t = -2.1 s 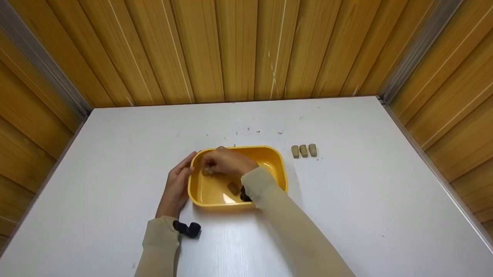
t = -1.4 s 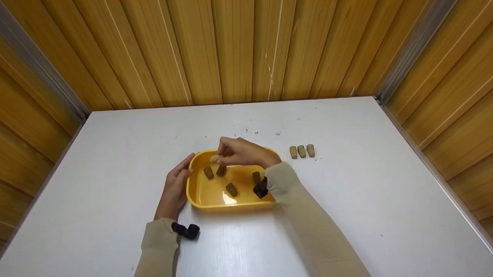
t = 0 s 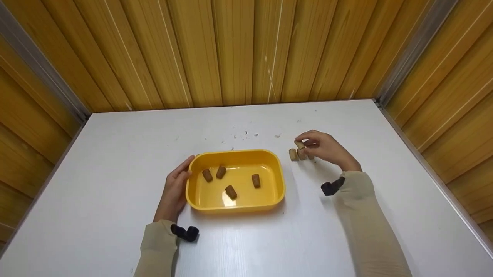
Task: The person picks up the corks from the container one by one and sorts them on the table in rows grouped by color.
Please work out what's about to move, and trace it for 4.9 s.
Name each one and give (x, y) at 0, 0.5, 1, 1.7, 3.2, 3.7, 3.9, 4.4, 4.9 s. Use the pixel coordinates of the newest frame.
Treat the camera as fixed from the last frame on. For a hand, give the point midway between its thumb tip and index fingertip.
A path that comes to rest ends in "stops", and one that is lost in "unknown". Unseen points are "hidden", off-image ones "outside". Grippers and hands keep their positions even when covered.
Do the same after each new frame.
light tan cork: (300, 145) (315, 146) (319, 150) stops
right hand: (303, 148) (318, 149) (324, 152) (324, 156) (320, 146) (303, 141) (294, 142) (269, 154) (257, 168)

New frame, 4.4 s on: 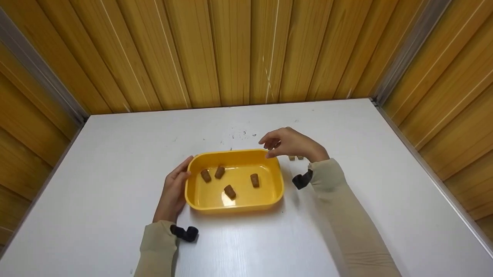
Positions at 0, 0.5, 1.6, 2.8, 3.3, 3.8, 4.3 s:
dark brown cork: (254, 180) (254, 180) (254, 181) (246, 178) (245, 174) (246, 162) (254, 151)
right hand: (267, 154) (255, 167) (254, 181) (250, 182) (248, 177) (250, 165) (259, 153)

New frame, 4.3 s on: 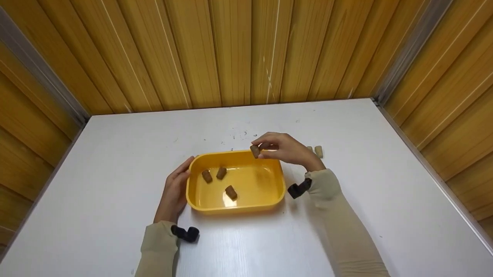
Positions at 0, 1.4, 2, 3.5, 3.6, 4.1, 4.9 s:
dark brown cork: (255, 152) (297, 160) (297, 166) stops
right hand: (260, 153) (302, 162) (302, 168) (301, 170) (301, 169) (301, 163) (277, 154)

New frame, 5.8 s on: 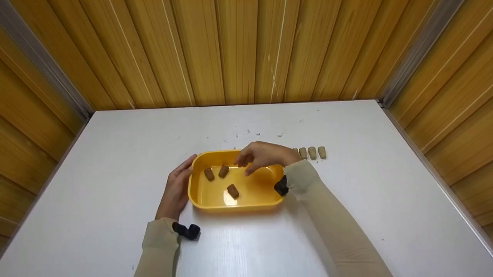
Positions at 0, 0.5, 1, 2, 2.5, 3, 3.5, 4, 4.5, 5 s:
dark brown cork: (233, 191) (233, 191) (232, 191) (230, 185) (233, 179) (233, 171) (241, 161) (256, 153) (274, 151) (289, 155)
right hand: (244, 173) (237, 186) (235, 193) (235, 188) (236, 183) (238, 175) (245, 163) (261, 156) (279, 154) (295, 158)

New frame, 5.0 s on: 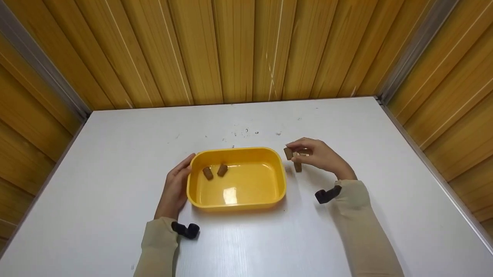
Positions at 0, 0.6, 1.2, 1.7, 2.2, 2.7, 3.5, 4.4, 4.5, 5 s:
dark brown cork: (288, 153) (301, 158) (307, 161) stops
right hand: (294, 156) (306, 160) (311, 164) (312, 166) (312, 166) (312, 166) (310, 156) (276, 145) (270, 146) (244, 155)

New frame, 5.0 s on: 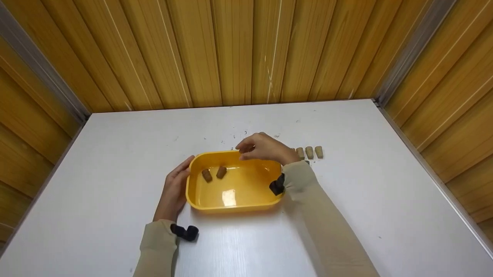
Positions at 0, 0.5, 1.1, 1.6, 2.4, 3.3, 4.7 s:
dark brown cork: (221, 172) (221, 172) (221, 172) (219, 176) (224, 177) (226, 169) (253, 150)
right hand: (243, 157) (231, 168) (226, 179) (224, 181) (227, 182) (231, 173) (258, 154)

